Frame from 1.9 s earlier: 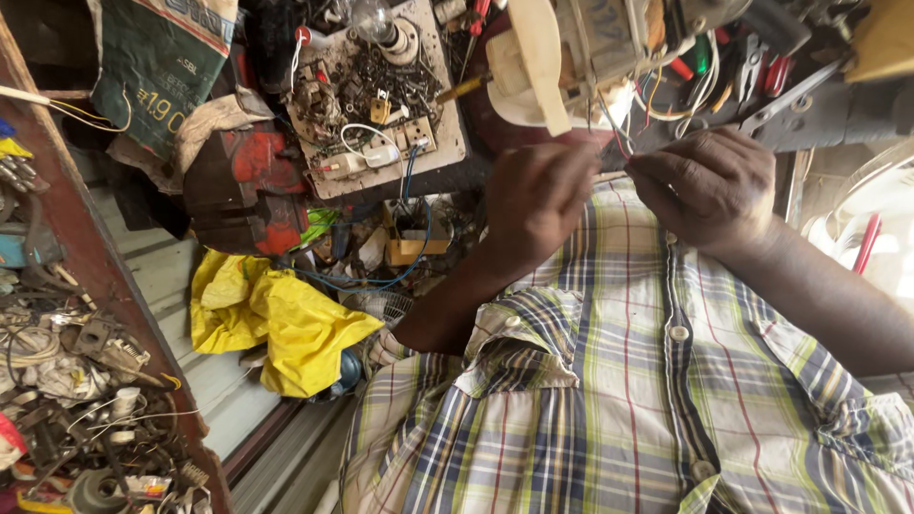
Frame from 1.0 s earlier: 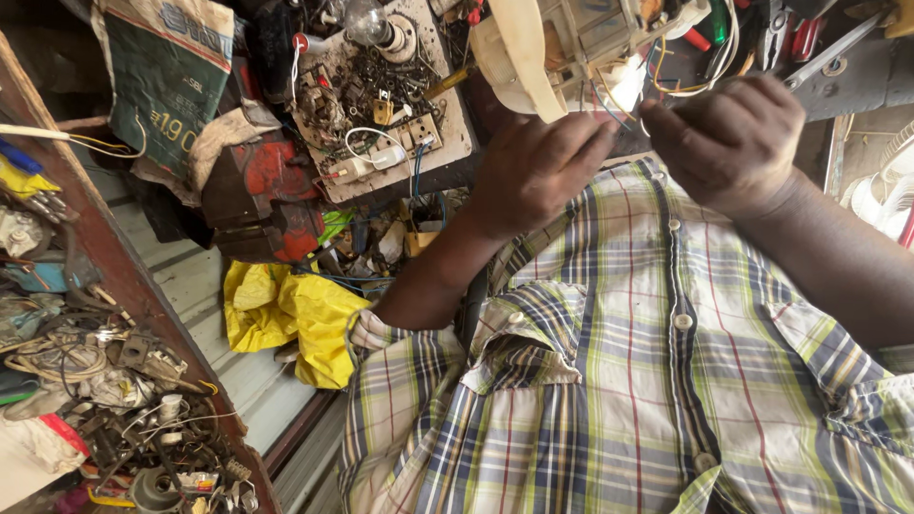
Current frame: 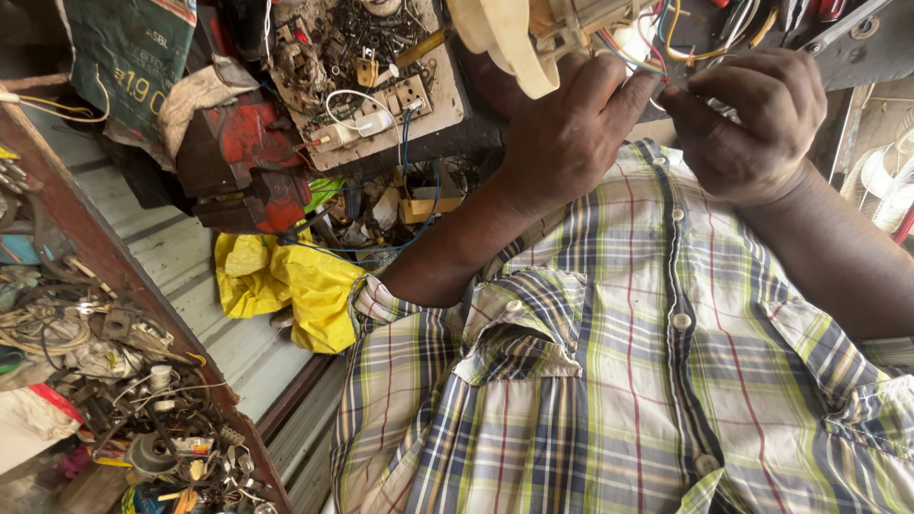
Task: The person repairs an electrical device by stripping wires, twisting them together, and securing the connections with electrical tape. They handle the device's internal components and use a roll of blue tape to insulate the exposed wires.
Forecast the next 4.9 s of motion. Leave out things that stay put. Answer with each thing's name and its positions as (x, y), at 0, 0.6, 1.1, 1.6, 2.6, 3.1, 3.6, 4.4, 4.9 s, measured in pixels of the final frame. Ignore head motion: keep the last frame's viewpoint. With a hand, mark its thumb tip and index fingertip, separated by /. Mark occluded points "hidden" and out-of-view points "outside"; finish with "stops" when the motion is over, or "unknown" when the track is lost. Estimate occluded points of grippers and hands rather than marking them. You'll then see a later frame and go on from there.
bundle of thin coloured fan motor wires: (638, 60) (648, 61) (650, 54) (654, 48) (644, 60) (650, 65) (651, 70) stops
left hand: (633, 105)/(653, 56) (651, 104)/(665, 60) (653, 81)/(641, 72) (657, 68)/(660, 73) (638, 92)/(647, 76) (646, 98)/(649, 84) stops
right hand: (666, 97)/(673, 96) (668, 99)/(664, 94) (685, 99)/(705, 89) (685, 89)/(695, 83) (662, 94)/(680, 72) (663, 112)/(693, 79) (672, 100)/(671, 91) (684, 97)/(676, 96) (711, 108)/(696, 109)

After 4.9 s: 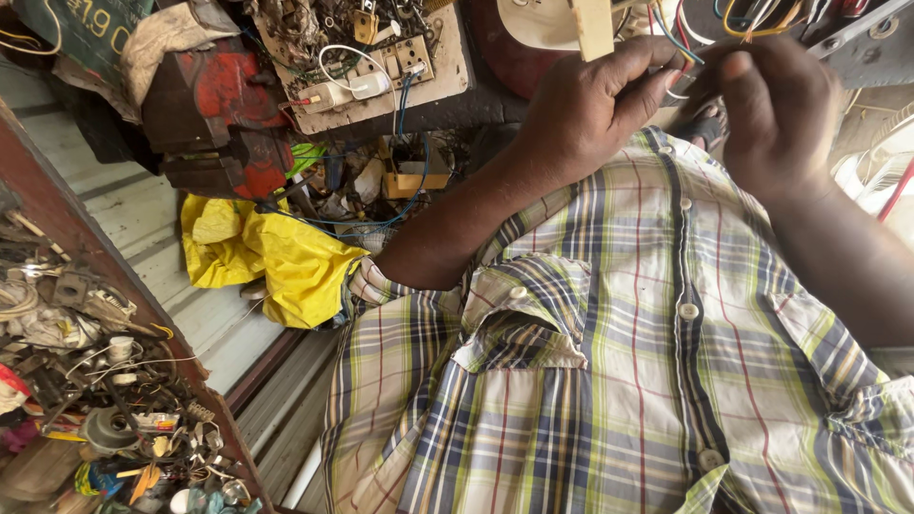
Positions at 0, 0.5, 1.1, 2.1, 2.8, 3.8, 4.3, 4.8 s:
bundle of thin coloured fan motor wires: (680, 44) (685, 45) (690, 55) (668, 67) (662, 73) (638, 144) (638, 116) hidden
left hand: (672, 79)/(677, 59) (679, 83)/(683, 57) (679, 90)/(683, 66) (676, 92)/(688, 46) (663, 99)/(662, 65) (660, 127)/(666, 99) unknown
right hand: (735, 83)/(718, 84) (706, 83)/(694, 85) (704, 89)/(710, 82) (712, 81)/(701, 96) (693, 92)/(701, 75) (672, 126)/(681, 105) (691, 130)/(705, 72) (815, 92)/(832, 69)

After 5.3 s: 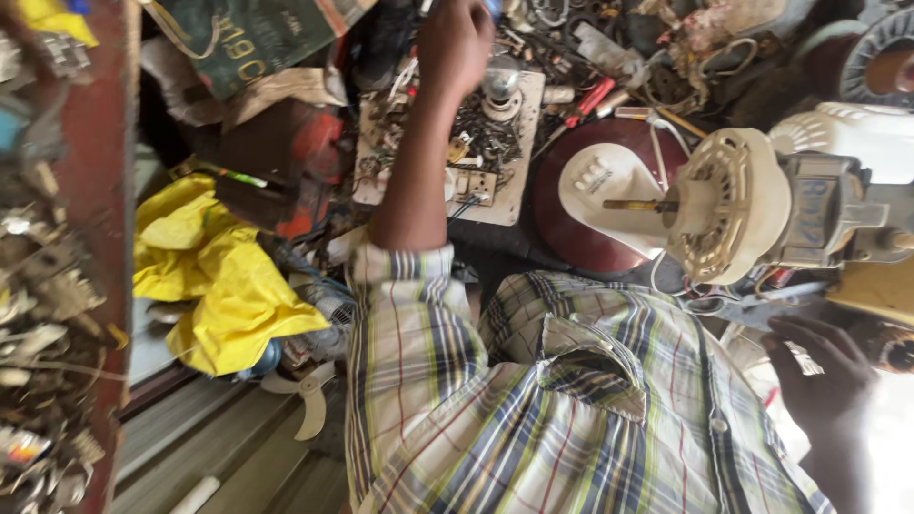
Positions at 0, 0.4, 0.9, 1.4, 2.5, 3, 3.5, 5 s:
roll of blue electrical tape: (490, 7) (576, 255) (746, 360) (752, 359) (728, 342) (732, 345) (770, 397) (812, 377)
strip of blue electrical tape: hidden hidden hidden hidden hidden hidden (794, 360) (763, 357)
left hand: (486, 8)/(481, 12) (558, 267)/(550, 256) (701, 385)/(710, 356) (710, 378)/(720, 348) (699, 361)/(710, 336) (711, 372)/(712, 341) (695, 412)/(708, 391) (747, 391)/(783, 340)
right hand: (773, 339)/(779, 329) (737, 382)/(759, 352) (721, 370)/(742, 354) (732, 365)/(744, 346) (714, 351)/(734, 338) (723, 349)/(742, 348) (826, 362)/(836, 372) (749, 370)/(753, 356)

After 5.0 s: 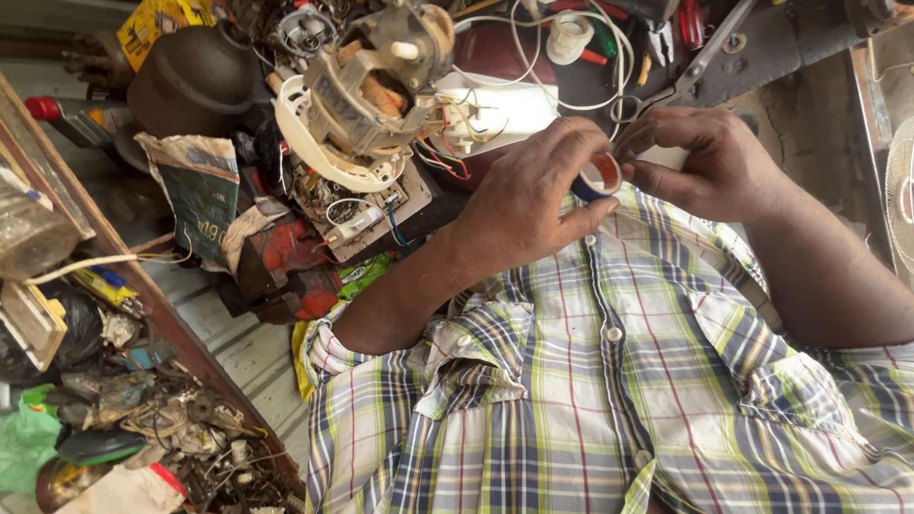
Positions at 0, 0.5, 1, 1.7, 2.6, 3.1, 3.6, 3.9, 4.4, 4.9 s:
bundle of thin coloured fan motor wires: (443, 157) (443, 157) (443, 157) (443, 157) (443, 157) (443, 157) (448, 136) (461, 143) (489, 136) (477, 143)
roll of blue electrical tape: (597, 176) (627, 171) (502, 149) (387, 129) stops
strip of blue electrical tape: (620, 161) (652, 136) (674, 119) (663, 158) (533, 216) (547, 165) (532, 161) (545, 161) (561, 146) (536, 134)
left hand: (612, 209)/(605, 139) (634, 208)/(627, 137) (564, 210)/(561, 174) (452, 177)/(439, 164) (534, 239)/(522, 231) (495, 178)/(474, 158) (496, 155)/(477, 126) (488, 160)/(489, 130) (497, 155)/(500, 125) (517, 146)/(494, 112)
right hand: (628, 178)/(626, 161) (650, 148)/(644, 146) (659, 109)/(653, 118) (679, 144)/(678, 132) (569, 256)/(550, 205) (568, 148)/(563, 142) (559, 134)/(547, 132) (571, 133)/(564, 130) (557, 125)/(561, 107) (534, 120)/(564, 75)

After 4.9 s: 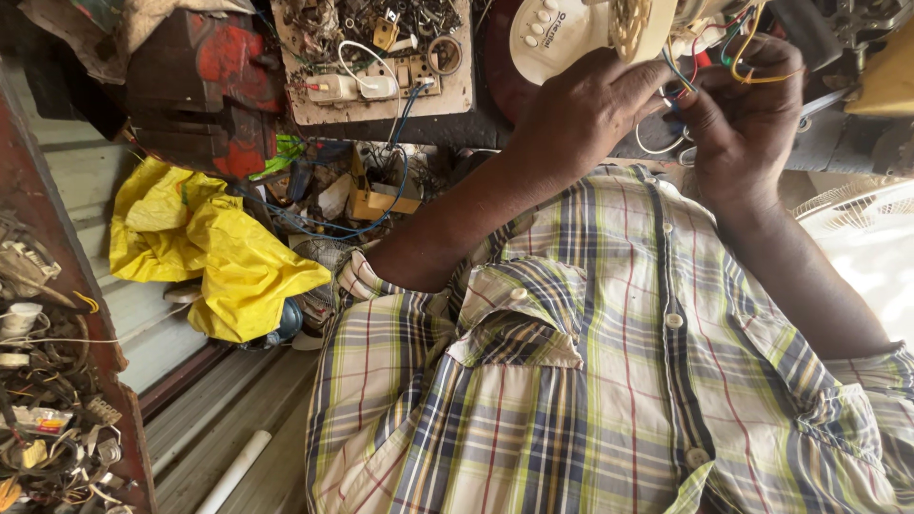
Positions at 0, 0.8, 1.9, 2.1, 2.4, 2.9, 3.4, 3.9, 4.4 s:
bundle of thin coloured fan motor wires: (681, 74) (684, 75) (678, 77) (671, 75) (671, 77) (673, 68) (692, 51) (680, 49) (681, 57)
strip of blue electrical tape: (671, 106) (663, 127) (647, 116) (647, 111) (650, 110) (664, 115) (672, 72) (656, 63) hidden
left hand: (665, 106)/(671, 59) (648, 122)/(666, 94) (642, 116)/(655, 84) (641, 119)/(653, 88) (645, 113)/(648, 86) (642, 121)/(649, 95) (647, 111)/(661, 77) (642, 109)/(645, 84) (638, 102)/(634, 78)
right hand: (681, 90)/(731, 57) (674, 108)/(721, 61) (675, 110)/(687, 104) (668, 99)/(670, 96) (661, 96)/(684, 106) (681, 95)/(674, 85) (709, 79)/(692, 61) (684, 95)/(695, 73) (676, 93)/(685, 80)

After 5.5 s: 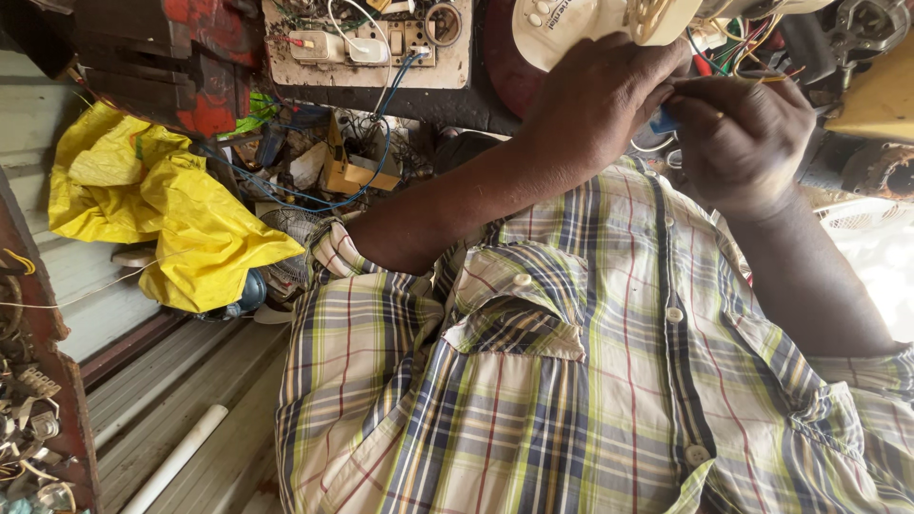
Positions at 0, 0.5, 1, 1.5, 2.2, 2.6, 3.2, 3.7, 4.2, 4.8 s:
strip of blue electrical tape: (664, 121) (700, 97) (699, 75) (686, 98) (668, 130) (687, 116) (693, 79) (682, 60) (688, 87) (696, 120)
left hand: (678, 93)/(694, 41) (677, 118)/(699, 50) (664, 114)/(683, 80) (670, 112)/(671, 84) (658, 110)/(680, 78) (667, 114)/(677, 86) (660, 121)/(679, 96) (658, 102)/(661, 75) (663, 113)/(680, 67) (670, 104)/(693, 59)
right hand: (687, 96)/(676, 108) (704, 93)/(713, 85) (726, 71)/(717, 67) (691, 109)/(708, 59) (678, 117)/(681, 131) (701, 106)/(721, 101) (725, 85)/(737, 57) (711, 95)/(730, 72) (691, 88)/(699, 89) (698, 96)/(705, 102)

